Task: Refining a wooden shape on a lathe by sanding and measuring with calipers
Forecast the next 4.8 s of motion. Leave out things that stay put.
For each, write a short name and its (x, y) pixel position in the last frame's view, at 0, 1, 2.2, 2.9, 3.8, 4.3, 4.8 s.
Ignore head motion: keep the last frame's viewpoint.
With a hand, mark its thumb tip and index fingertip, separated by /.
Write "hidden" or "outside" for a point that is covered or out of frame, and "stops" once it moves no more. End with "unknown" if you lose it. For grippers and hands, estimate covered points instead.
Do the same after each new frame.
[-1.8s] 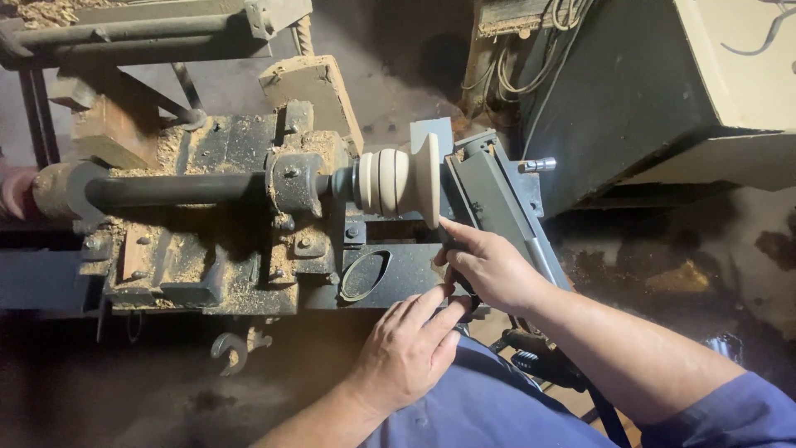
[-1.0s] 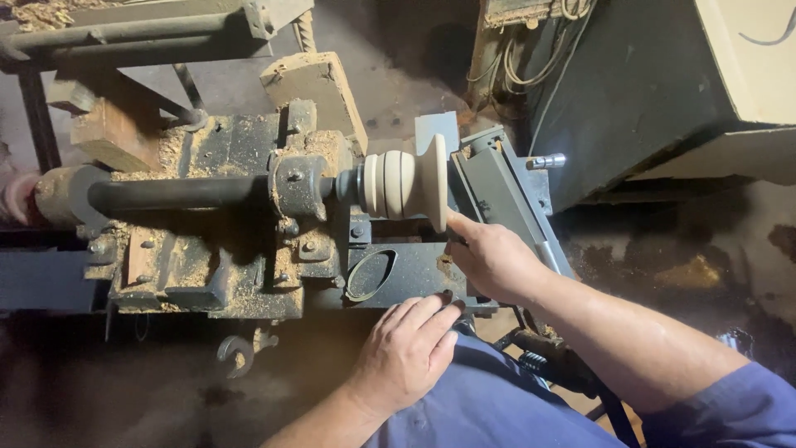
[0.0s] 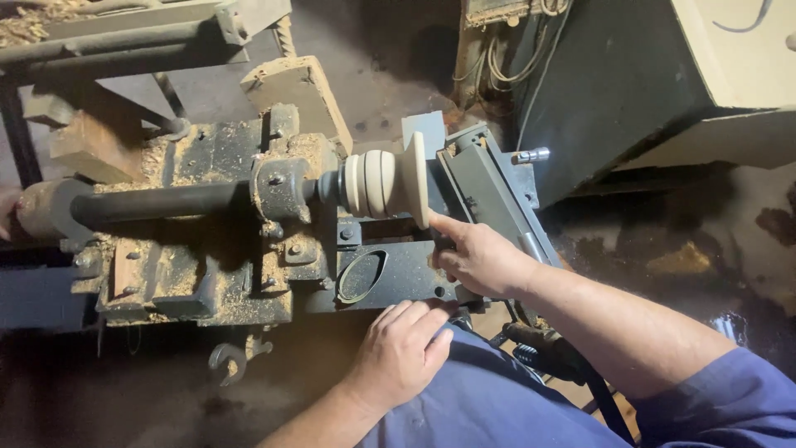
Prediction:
grey sandpaper strip: (434, 236) (428, 247) (425, 247) (429, 248) (422, 249) (408, 233) (402, 225)
left hand: (446, 329)/(442, 324) (440, 243)/(446, 251) (426, 244)/(431, 256) (430, 242)/(440, 237) (428, 247)/(433, 236) (415, 249)/(418, 255) (419, 239)/(419, 251)
right hand: (436, 258)/(410, 213) (425, 261)/(418, 228) (416, 271)/(420, 229) (431, 278)/(436, 231) (411, 283)/(419, 242) (403, 285)/(395, 253) (401, 279)/(392, 249)

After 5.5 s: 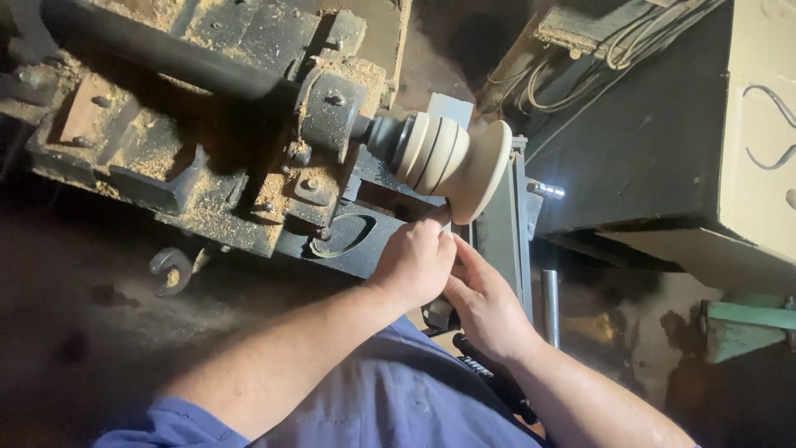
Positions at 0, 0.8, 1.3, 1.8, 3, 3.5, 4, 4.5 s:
grey sandpaper strip: (444, 227) (455, 252) (444, 240) (425, 254) (386, 238) (399, 236) (387, 209) (391, 205)
left hand: (442, 232)/(439, 247) (466, 237)/(476, 237) (451, 233)/(449, 238) (422, 214)/(425, 243) (382, 237)/(394, 251) (412, 259)/(386, 177) (406, 212)/(406, 159) (403, 209)/(402, 158)
right hand: (423, 267)/(432, 223) (452, 285)/(462, 238) (434, 287)/(446, 233) (413, 277)/(434, 217) (390, 329)/(397, 242) (428, 201)/(445, 198) (418, 185)/(402, 157) (411, 174)/(400, 147)

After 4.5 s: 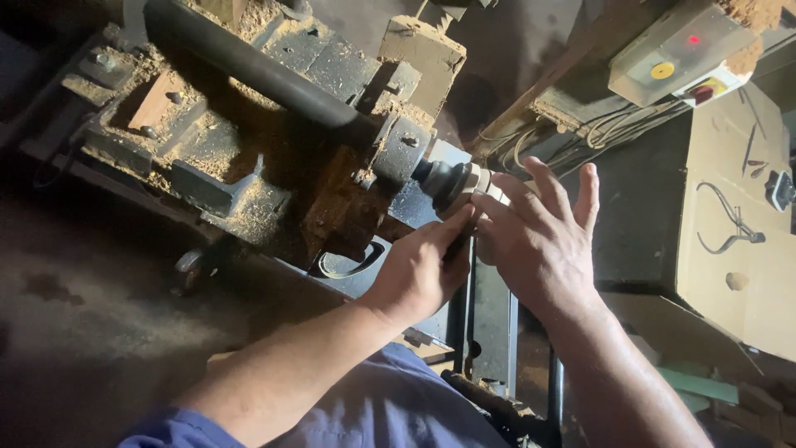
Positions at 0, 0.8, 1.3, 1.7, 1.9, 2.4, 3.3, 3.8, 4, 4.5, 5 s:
grey sandpaper strip: (458, 243) (456, 232) (449, 278) (450, 322) (444, 328) (429, 288) (428, 312) (443, 310) (430, 309) (426, 335) (455, 331)
left hand: (468, 248)/(476, 204) (461, 254)/(467, 204) (444, 291)/(471, 304) (409, 311)/(462, 284) (411, 299)/(456, 279) (374, 264)/(398, 249) (401, 277)/(424, 269) (411, 313)/(418, 314) (414, 298)/(428, 290) (423, 304)/(429, 300) (441, 318)/(431, 326)
right hand: (480, 218)/(476, 194) (486, 235)/(508, 199) (480, 324)/(470, 292) (480, 329)/(472, 287) (469, 351)/(442, 320) (463, 348)/(455, 327) (436, 359)/(434, 289) (486, 333)/(466, 296) (482, 349)/(449, 306) (444, 386)/(448, 307) (439, 352)/(451, 313)

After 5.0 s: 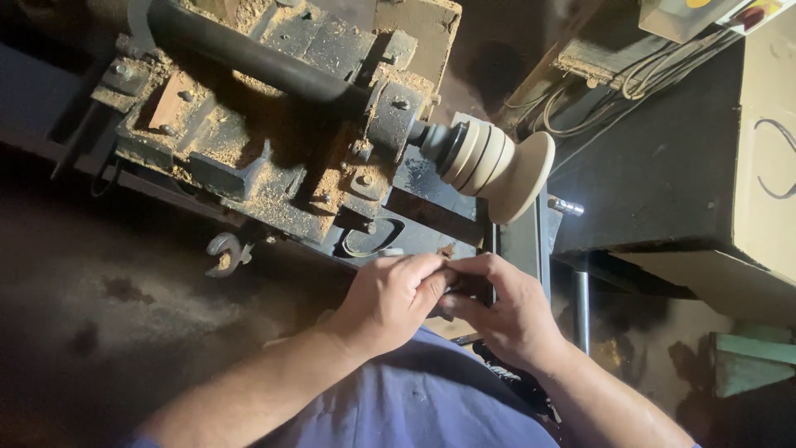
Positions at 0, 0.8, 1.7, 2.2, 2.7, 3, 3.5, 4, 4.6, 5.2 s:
grey sandpaper strip: (458, 286) (450, 279) (459, 227) (466, 217) (464, 209) (462, 207) (456, 232) (454, 208) (458, 203) (460, 205)
left hand: (442, 273)/(434, 282) (464, 297)/(460, 270) (460, 211)/(466, 234) (463, 189)/(477, 204) (459, 172)/(480, 191) (455, 182)/(474, 201) (456, 207)/(461, 237) (464, 173)/(476, 193) (465, 166)/(481, 182) (464, 165)/(481, 184)
right hand: (443, 307)/(453, 269) (471, 253)/(485, 253) (471, 186)/(470, 172) (472, 187)/(462, 169) (474, 175)/(464, 160) (475, 182)/(461, 161) (521, 199)/(513, 205) (469, 166)/(453, 163) (474, 174)/(457, 157) (473, 167)/(462, 160)

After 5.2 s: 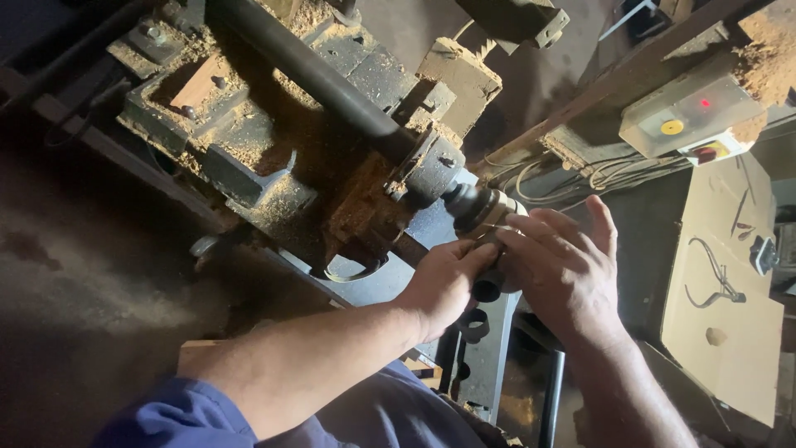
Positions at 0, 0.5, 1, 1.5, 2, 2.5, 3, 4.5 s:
grey sandpaper strip: (488, 276) (492, 279) (498, 285) (489, 280) (501, 292) (510, 298) (497, 375) (556, 255)
left hand: (502, 241)/(507, 259) (509, 244)/(513, 265) (509, 252)/(506, 280) (501, 255)/(497, 285) (513, 262)/(499, 286) (483, 304)/(487, 302) (500, 389)/(502, 354) (538, 281)/(562, 257)
right hand: (511, 245)/(503, 236) (515, 247)/(507, 234) (513, 266)/(511, 240) (506, 263)/(502, 235) (516, 274)/(518, 241) (535, 323)/(549, 292) (518, 372)/(512, 368) (507, 337)/(497, 340)

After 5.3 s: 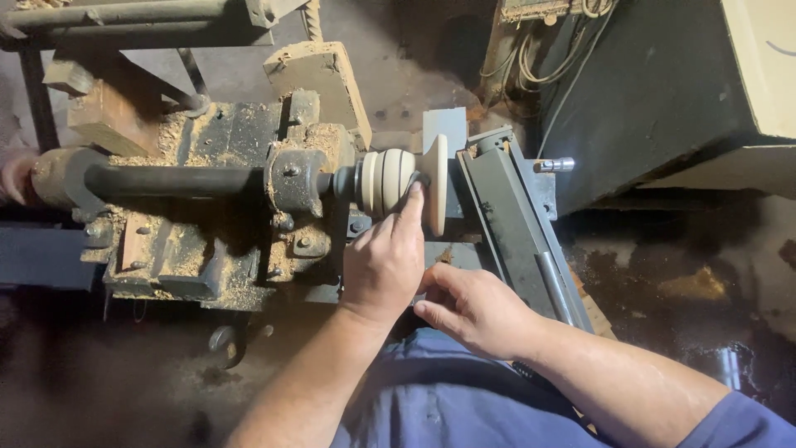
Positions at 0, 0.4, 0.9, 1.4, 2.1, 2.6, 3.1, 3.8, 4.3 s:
grey sandpaper strip: (419, 182) (414, 186) (420, 191) (426, 217) (395, 315) (394, 296) (404, 272) (397, 274) (391, 310)
left hand: (410, 216)/(418, 180) (401, 223)/(413, 189) (412, 225)/(421, 190) (418, 246)/(424, 212) (391, 299)/(409, 293) (390, 277)/(411, 291) (404, 227)/(416, 247) (394, 246)/(396, 256) (374, 246)/(371, 226)
right hand: (420, 303)/(421, 295) (419, 315)/(409, 296) (415, 310)/(421, 299) (417, 314)/(423, 302) (411, 304)/(401, 277) (414, 285)/(418, 285) (415, 288)/(419, 263) (411, 311)/(404, 288) (408, 346)/(389, 291)

